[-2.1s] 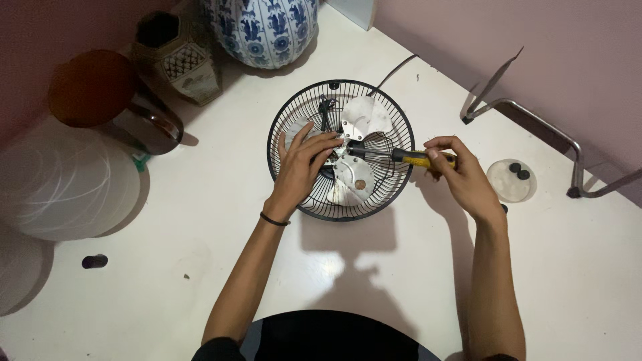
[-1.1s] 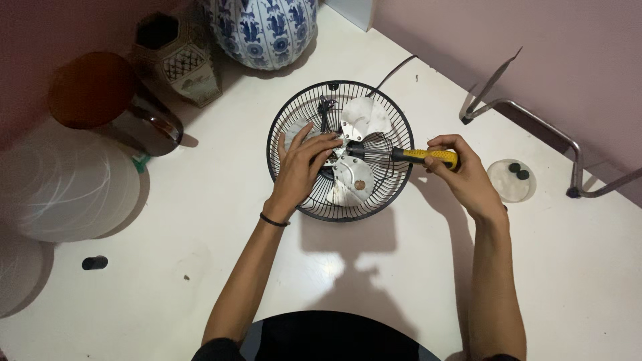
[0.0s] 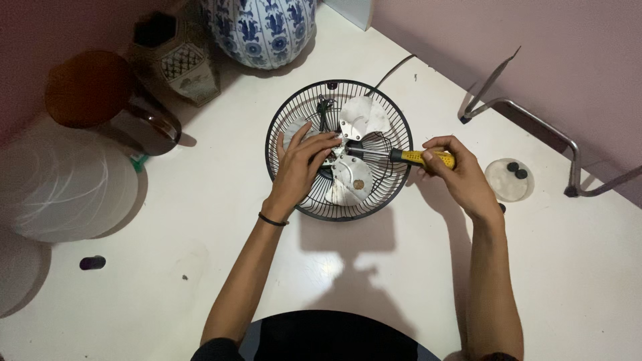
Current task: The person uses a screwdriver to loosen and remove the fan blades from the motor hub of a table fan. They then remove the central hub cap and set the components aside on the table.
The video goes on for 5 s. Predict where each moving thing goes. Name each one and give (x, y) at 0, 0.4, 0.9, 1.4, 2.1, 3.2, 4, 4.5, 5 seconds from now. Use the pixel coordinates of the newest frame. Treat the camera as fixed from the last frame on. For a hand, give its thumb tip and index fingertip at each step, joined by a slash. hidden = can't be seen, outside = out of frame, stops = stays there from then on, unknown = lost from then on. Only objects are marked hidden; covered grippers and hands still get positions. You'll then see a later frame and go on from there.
right hand: (425, 152)/(423, 151) (428, 150)/(425, 148) (428, 150)/(427, 148) (430, 150)/(430, 150) (430, 150)/(429, 150) (432, 148)/(431, 148) (422, 160)/(429, 147) (422, 159)/(432, 145) (427, 155)/(436, 141)

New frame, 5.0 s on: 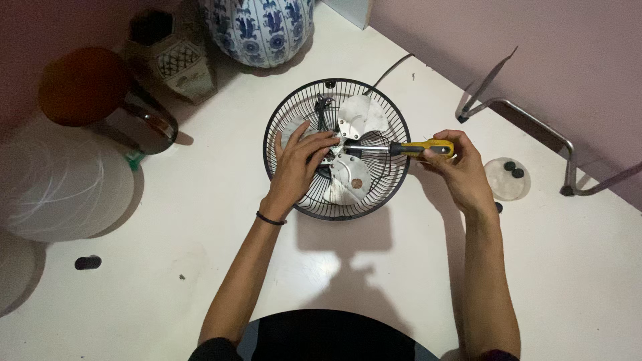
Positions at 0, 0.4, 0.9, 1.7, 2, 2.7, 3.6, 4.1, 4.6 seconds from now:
right hand: (426, 154)/(435, 140) (420, 157)/(431, 137) (429, 148)/(430, 139) (437, 143)/(434, 139) (442, 143)/(438, 139) (441, 142)/(437, 140) (433, 144)/(428, 143) (432, 145)/(425, 144) (413, 174)/(415, 154)

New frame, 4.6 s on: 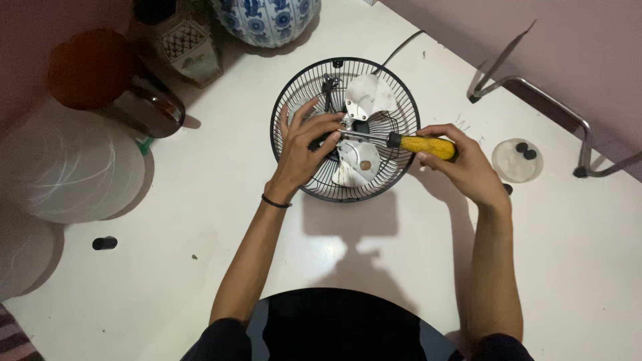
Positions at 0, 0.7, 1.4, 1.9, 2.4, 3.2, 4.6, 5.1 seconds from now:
yellow-handled screwdriver: (401, 141) (405, 168) (420, 200) (464, 222) (481, 224) stops
three-blade metal fan propeller: (345, 128) (345, 128) (345, 128) (345, 128) (345, 128) (345, 128) (351, 140) (352, 142)
left hand: (340, 136)/(341, 131) (346, 154)/(349, 146) (363, 169)/(370, 165) (437, 233)/(451, 221) (445, 220)/(452, 213) (449, 220)/(457, 211) (344, 142)/(348, 126) (343, 144)/(351, 128)
right hand: (417, 157)/(419, 137) (419, 187)/(419, 164) (430, 217)/(430, 202) (474, 238)/(475, 226) (485, 244)/(492, 230) (476, 241)/(491, 227) (379, 163)/(384, 150) (371, 155)/(374, 151)

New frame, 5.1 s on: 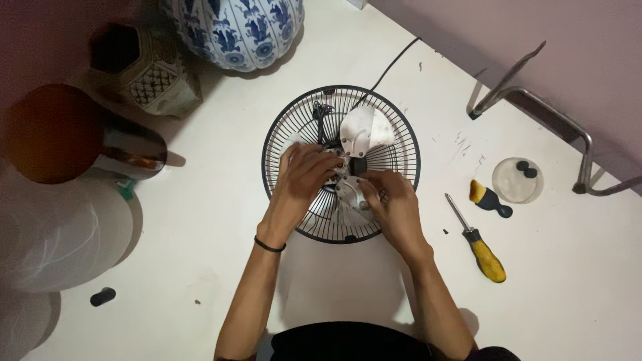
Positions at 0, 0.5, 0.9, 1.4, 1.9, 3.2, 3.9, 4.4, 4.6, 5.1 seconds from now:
three-blade metal fan propeller: (342, 165) (342, 168) (345, 186) (358, 229) (353, 236) (365, 225) (415, 258) (411, 254) (403, 245) (387, 215)
small dark screw: (445, 232) (445, 232) (445, 232) (445, 232) (445, 232) (445, 232) (445, 232) (450, 238) (442, 234) (424, 226)
left hand: (332, 176)/(339, 159) (333, 179)/(341, 161) (334, 201)/(343, 181) (353, 250)/(359, 230) (348, 261)/(351, 239) (358, 252)/(364, 231) (413, 276)/(421, 256) (409, 275)/(418, 255) (402, 265)/(408, 242) (387, 239)/(383, 216)
right hand: (362, 185)/(366, 177) (362, 188)/(362, 176) (370, 209)/(367, 199) (387, 256)/(382, 250) (425, 273)/(394, 261) (376, 217)/(378, 199) (454, 254)/(461, 245) (455, 248)/(459, 244) (448, 248)/(452, 242) (430, 247)/(438, 237)

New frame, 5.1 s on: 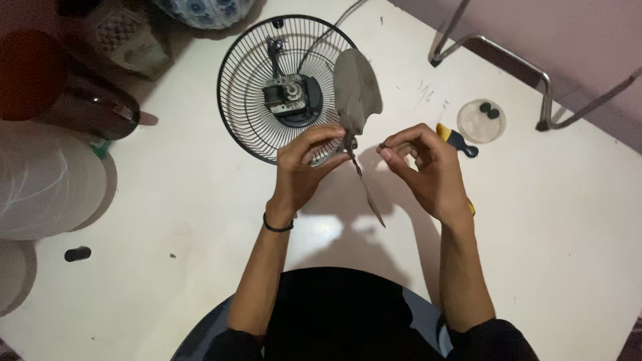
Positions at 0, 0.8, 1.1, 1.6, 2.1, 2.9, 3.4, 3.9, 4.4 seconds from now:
three-blade metal fan propeller: (350, 143) (309, 128) (307, 127) stops
small dark screw: (381, 146) (314, 127) (315, 125) (303, 126) (300, 125) hidden hidden hidden hidden
left hand: (348, 158)/(341, 130) (311, 136)/(297, 124) (304, 139)/(295, 126) (303, 140)/(295, 129) (302, 140)/(293, 126) (301, 139)/(292, 125) (303, 141)/(297, 126) stops
right hand: (383, 156)/(389, 146) (318, 133)/(322, 127) (321, 127)/(323, 122) (309, 129)/(311, 123) (305, 130)/(308, 126) (302, 129)/(305, 124) (307, 127)/(309, 126) (308, 129)/(309, 123) (307, 131)/(316, 128)

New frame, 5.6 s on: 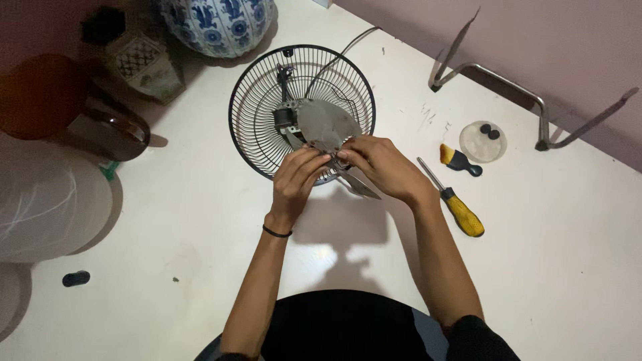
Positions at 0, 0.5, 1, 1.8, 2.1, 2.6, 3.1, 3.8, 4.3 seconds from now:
yellow-handled screwdriver: (449, 197) (457, 195) (463, 194) (465, 171) (436, 152) (362, 132) (342, 132) stops
three-blade metal fan propeller: (331, 158) (342, 165) (374, 163) (360, 157) (321, 147) (298, 145) (294, 145) stops
left hand: (327, 169)/(325, 155) (338, 173)/(339, 160) (370, 170)/(372, 158) (358, 159)/(357, 147) (322, 154)/(316, 141) (298, 153)/(296, 141) (297, 155)/(288, 141) (298, 156)/(291, 142) (296, 155)/(285, 145)
right hand: (339, 153)/(342, 153) (405, 173)/(405, 171) (454, 217)/(467, 202) (468, 194)/(472, 172) (452, 166)/(464, 143) (393, 135)/(420, 108) (374, 133)/(395, 107) (373, 129)/(393, 103) (369, 134)/(391, 94)

